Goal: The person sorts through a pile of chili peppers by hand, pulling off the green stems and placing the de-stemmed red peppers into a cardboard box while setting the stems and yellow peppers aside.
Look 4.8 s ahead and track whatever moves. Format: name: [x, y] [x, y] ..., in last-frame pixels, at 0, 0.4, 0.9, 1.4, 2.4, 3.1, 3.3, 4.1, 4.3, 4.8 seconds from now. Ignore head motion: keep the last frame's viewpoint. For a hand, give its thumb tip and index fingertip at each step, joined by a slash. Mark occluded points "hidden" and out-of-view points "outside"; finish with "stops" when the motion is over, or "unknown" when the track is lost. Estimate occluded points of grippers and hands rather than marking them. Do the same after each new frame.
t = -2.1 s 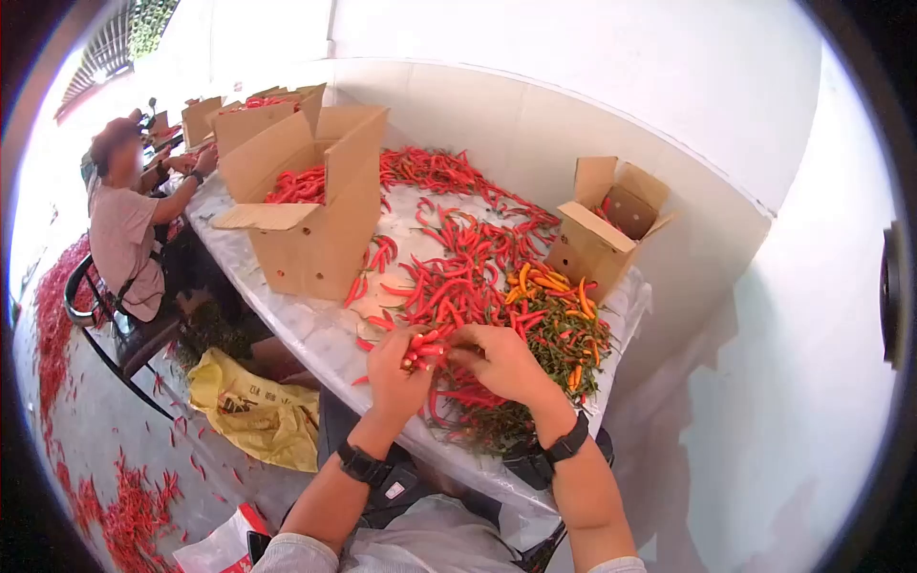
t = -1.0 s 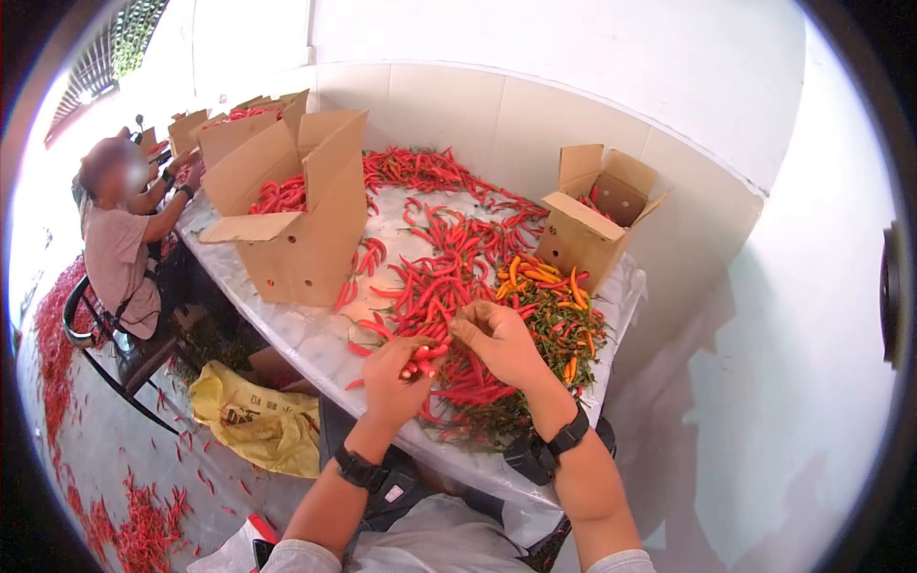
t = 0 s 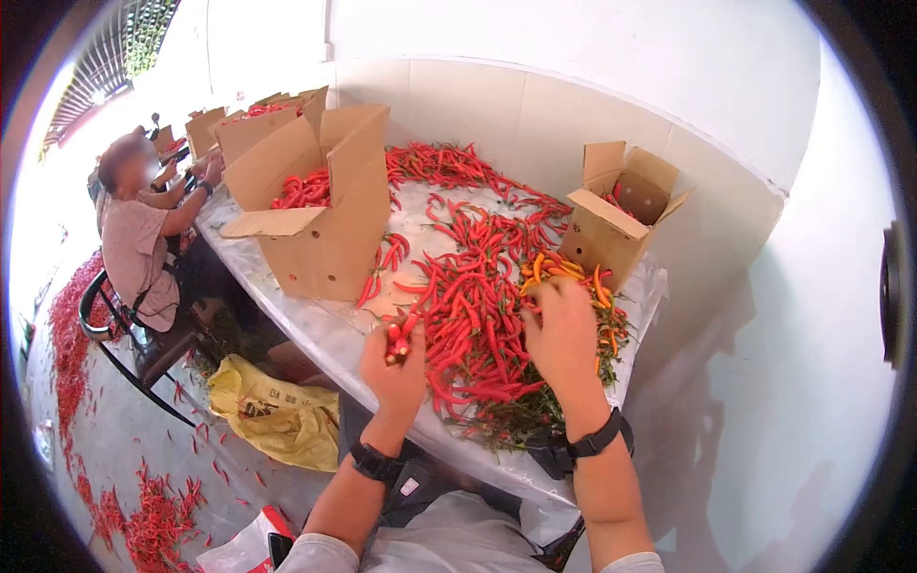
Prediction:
bunch of red chili peppers: [398, 340] [253, 327] [205, 314] [419, 305] [446, 317] [452, 330] [451, 329] [426, 336] [427, 330] [421, 329]
long red chili pepper: hidden hidden [448, 322] [451, 337] [474, 347] [462, 372] [461, 370] hidden hidden hidden
left hand: [419, 324]/[407, 323] [268, 298]/[259, 299] [216, 303]/[206, 312] [441, 310]/[433, 300] [464, 328]/[459, 312] [476, 354]/[472, 326] [473, 354]/[472, 326] [405, 306]/[424, 302] [403, 305]/[425, 300] [434, 325]/[437, 311]
right hand: [532, 309]/[538, 295] [458, 392]/[467, 384] [478, 337]/[478, 330] [469, 344]/[475, 329] [501, 318]/[509, 312] [489, 317]/[491, 328] [490, 312]/[489, 323] [489, 334]/[507, 325] [490, 329]/[504, 320] [497, 318]/[497, 297]

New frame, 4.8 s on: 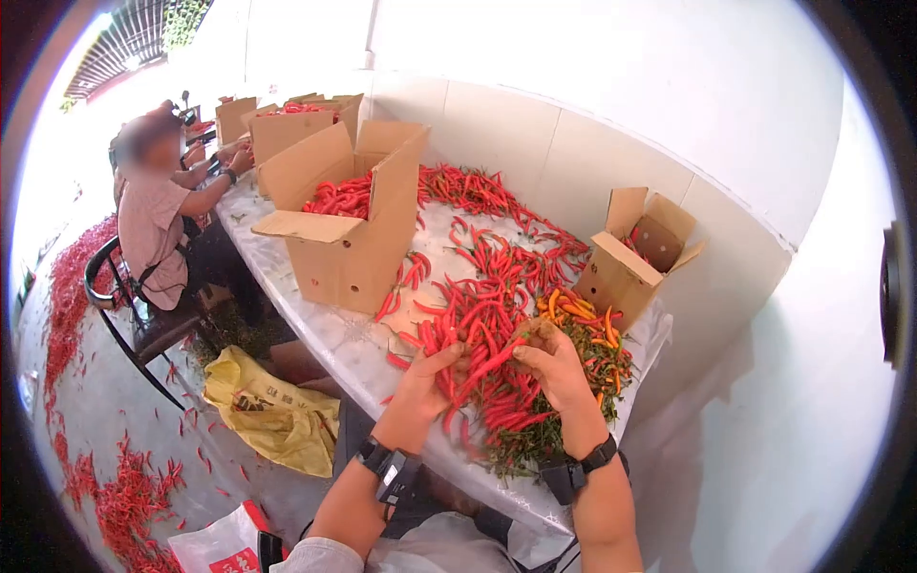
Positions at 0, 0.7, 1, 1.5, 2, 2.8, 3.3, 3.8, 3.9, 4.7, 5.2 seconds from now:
bunch of red chili peppers: [441, 351] [467, 360] [465, 359] [464, 356] [464, 359] [462, 360] [459, 356] [465, 361] [459, 358] [298, 94] hidden
left hand: [455, 349]/[458, 335] [484, 375]/[483, 361] [481, 378]/[483, 361] [480, 375]/[480, 356] [485, 385]/[480, 357] [478, 374]/[476, 348] [475, 372]/[476, 346] [483, 378]/[484, 349] [477, 373]/[478, 346] [333, 92]/[305, 91] [350, 156]/[328, 137]
right hand: [517, 349]/[519, 329] [513, 338]/[517, 355] [514, 339]/[515, 362] [514, 334]/[511, 369] [509, 340]/[512, 374] [514, 330]/[512, 354] [507, 344]/[509, 341] [512, 340]/[508, 341] [524, 333]/[517, 335] [575, 328]/[585, 328] [527, 348]/[535, 344]

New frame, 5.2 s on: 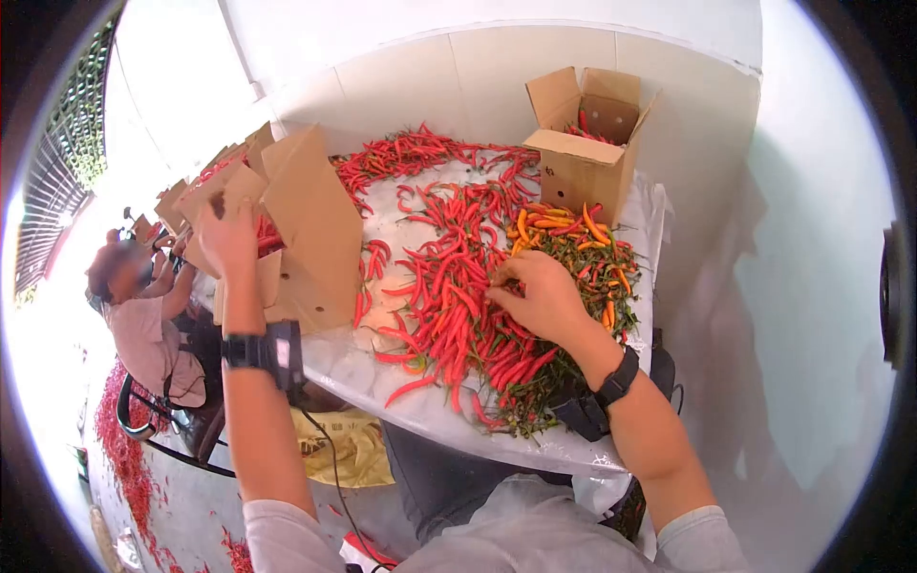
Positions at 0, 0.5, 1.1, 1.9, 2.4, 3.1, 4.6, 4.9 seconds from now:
left hand: [244, 200]/[217, 196] [416, 391]/[407, 358] [438, 323]/[433, 305] [440, 320]/[436, 300] [452, 332]/[458, 322] [458, 323]/[462, 320] [460, 329]/[457, 318] [470, 333]/[462, 318]
right hand: [495, 294]/[503, 285] [496, 327]/[489, 309] [512, 266]/[515, 262] [468, 343]/[471, 329] [469, 317]/[476, 315] [467, 317]/[475, 308] [475, 319]/[473, 305] [478, 322]/[476, 310]

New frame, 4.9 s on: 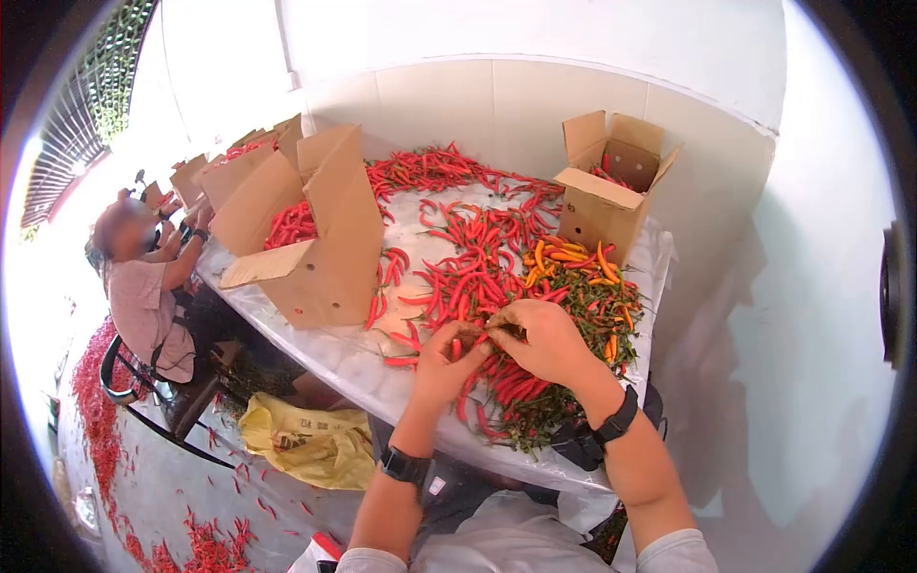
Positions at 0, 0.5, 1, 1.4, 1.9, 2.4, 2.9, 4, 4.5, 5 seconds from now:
small handful of red chili peppers: [456, 347] [458, 347] [455, 347] [456, 347] [441, 349] [435, 355] [440, 350] [434, 349] stops
left hand: [487, 347]/[481, 332] [484, 342]/[482, 335] [477, 339]/[476, 329] [477, 339]/[481, 331] [439, 325]/[448, 320] [440, 327]/[443, 326] [458, 334]/[460, 330] [432, 327]/[436, 315] [442, 333]/[439, 323] [458, 336]/[454, 327]
right hand: [499, 337]/[498, 325] [499, 339]/[497, 324] [493, 335]/[491, 323] [496, 337]/[492, 323] [552, 292]/[554, 285] [515, 340]/[520, 333] [497, 333]/[502, 326] [567, 274]/[581, 272] [517, 337]/[534, 328] [507, 322]/[510, 314]

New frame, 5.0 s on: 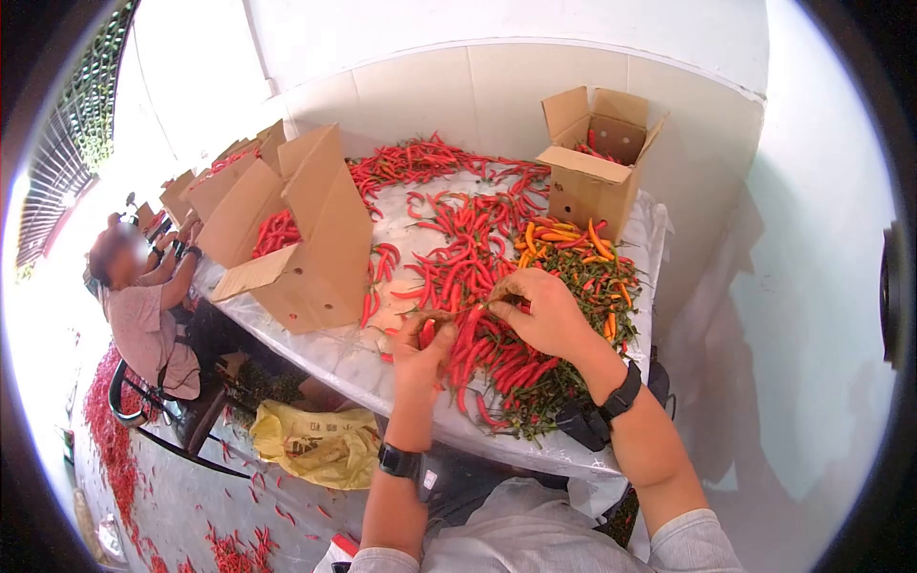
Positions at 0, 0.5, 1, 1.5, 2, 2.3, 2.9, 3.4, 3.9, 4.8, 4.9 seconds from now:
small handful of red chili peppers: [427, 335] [441, 341] [445, 343] [443, 344] [400, 347] [271, 383] [244, 383] [349, 354] [447, 335] stops
left hand: [449, 327]/[445, 318] [470, 339]/[462, 327] [472, 342]/[466, 333] [467, 342]/[465, 333] [415, 336]/[408, 328] [264, 369]/[262, 368] [250, 372]/[245, 373] [355, 337]/[363, 334] [471, 328]/[470, 321] [459, 334]/[457, 321] [459, 335]/[456, 323]
right hand: [497, 309]/[500, 301] [483, 325]/[488, 318] [483, 323]/[486, 315] [475, 318]/[475, 320] [523, 269]/[527, 271] [514, 291]/[519, 278] [511, 312]/[509, 299] [489, 302]/[494, 298] [481, 316]/[486, 309] [477, 305]/[478, 313] [473, 318]/[474, 319]

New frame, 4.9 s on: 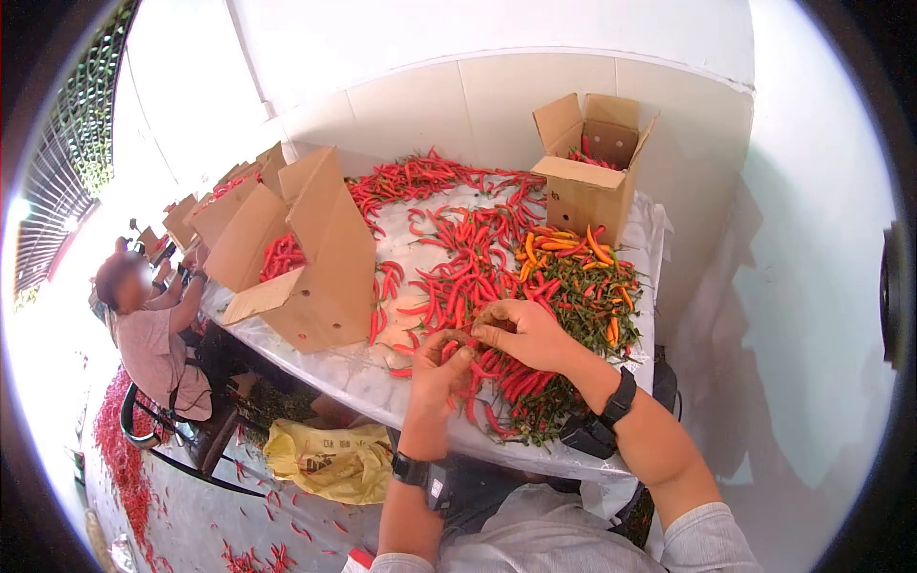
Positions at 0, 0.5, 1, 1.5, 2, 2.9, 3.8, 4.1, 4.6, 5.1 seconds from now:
small handful of red chili peppers: [449, 351] [443, 349] [446, 348] [441, 350] [422, 359] [422, 355] [418, 357] [415, 361] [425, 359] [452, 363]
long red chili pepper: hidden hidden hidden hidden hidden [461, 316] [451, 341] [451, 338] [472, 335] [462, 355]
left hand: [464, 348]/[461, 337] [461, 338]/[453, 332] [468, 342]/[459, 332] [454, 343]/[455, 333] [409, 333]/[417, 324] [402, 332]/[414, 323] [427, 338]/[426, 336] [413, 339]/[418, 336] [442, 334]/[448, 330] [483, 354]/[480, 341]
right hand: [477, 331]/[478, 331] [489, 335]/[482, 322] [490, 342]/[498, 333] [488, 343]/[481, 333] [542, 281]/[544, 273] [494, 314]/[490, 303] [471, 345]/[478, 338] [479, 334]/[485, 334] [495, 310]/[490, 309] [482, 339]/[493, 334]

